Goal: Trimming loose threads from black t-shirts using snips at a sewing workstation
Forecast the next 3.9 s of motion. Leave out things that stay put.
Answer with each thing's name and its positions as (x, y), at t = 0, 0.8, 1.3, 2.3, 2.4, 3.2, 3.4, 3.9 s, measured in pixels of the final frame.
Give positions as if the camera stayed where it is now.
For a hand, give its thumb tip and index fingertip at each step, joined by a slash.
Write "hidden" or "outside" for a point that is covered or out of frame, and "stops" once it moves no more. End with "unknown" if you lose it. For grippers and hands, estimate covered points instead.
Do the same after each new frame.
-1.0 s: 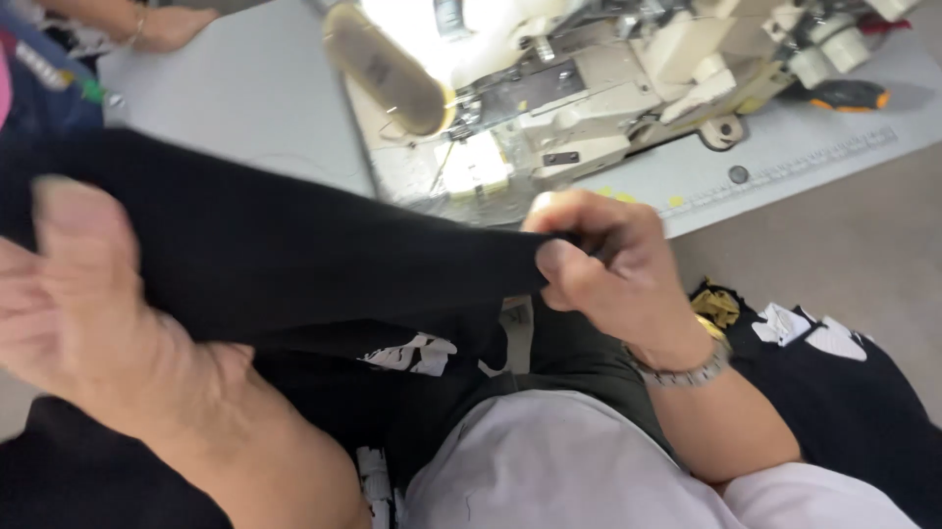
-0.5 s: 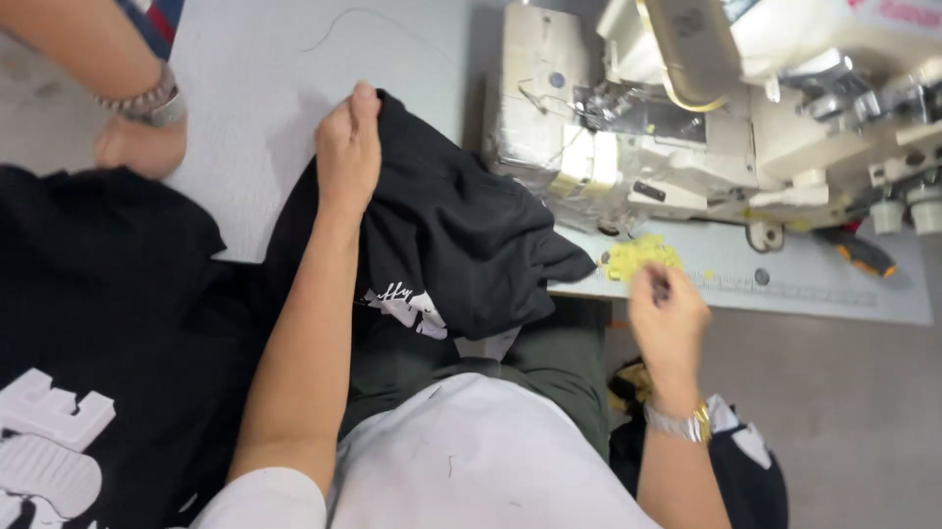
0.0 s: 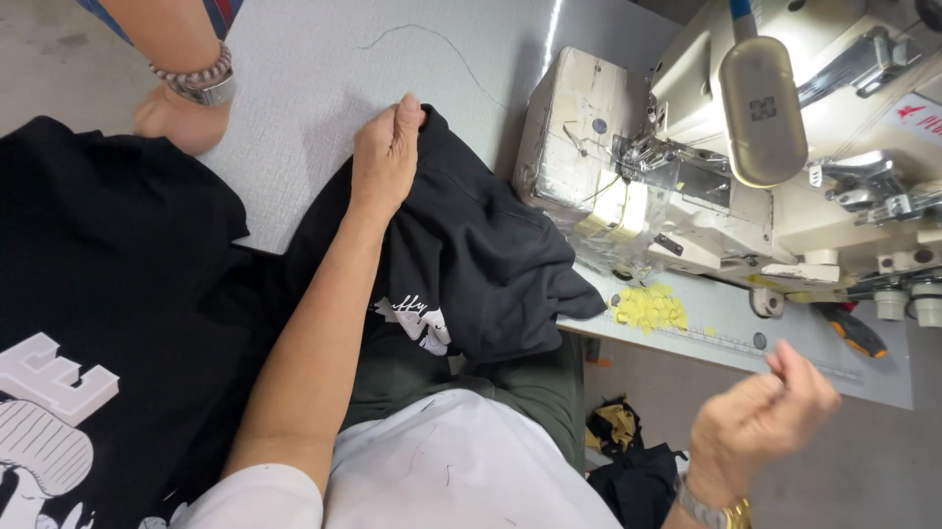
black printed t-shirt: (464, 250) (516, 267) (478, 272) (461, 283) (455, 256) (398, 165) (416, 144) (463, 122)
small dark thread snips: hidden hidden hidden (678, 374) (658, 351) (622, 329) (661, 316) (658, 300)
left hand: (412, 99)/(429, 118) (464, 197)/(400, 115) (439, 227)/(421, 208) (479, 174)/(436, 52) (493, 129)/(454, 11) (476, 209)/(444, 163) (498, 179)/(463, 139) (535, 169)/(493, 65)
right hand: (774, 382)/(781, 345) (649, 388)/(634, 373) (459, 356)/(453, 335) (610, 342)/(617, 305) (610, 325)/(617, 302) (604, 312)/(594, 292) (654, 298)/(646, 285) (663, 284)/(658, 282)

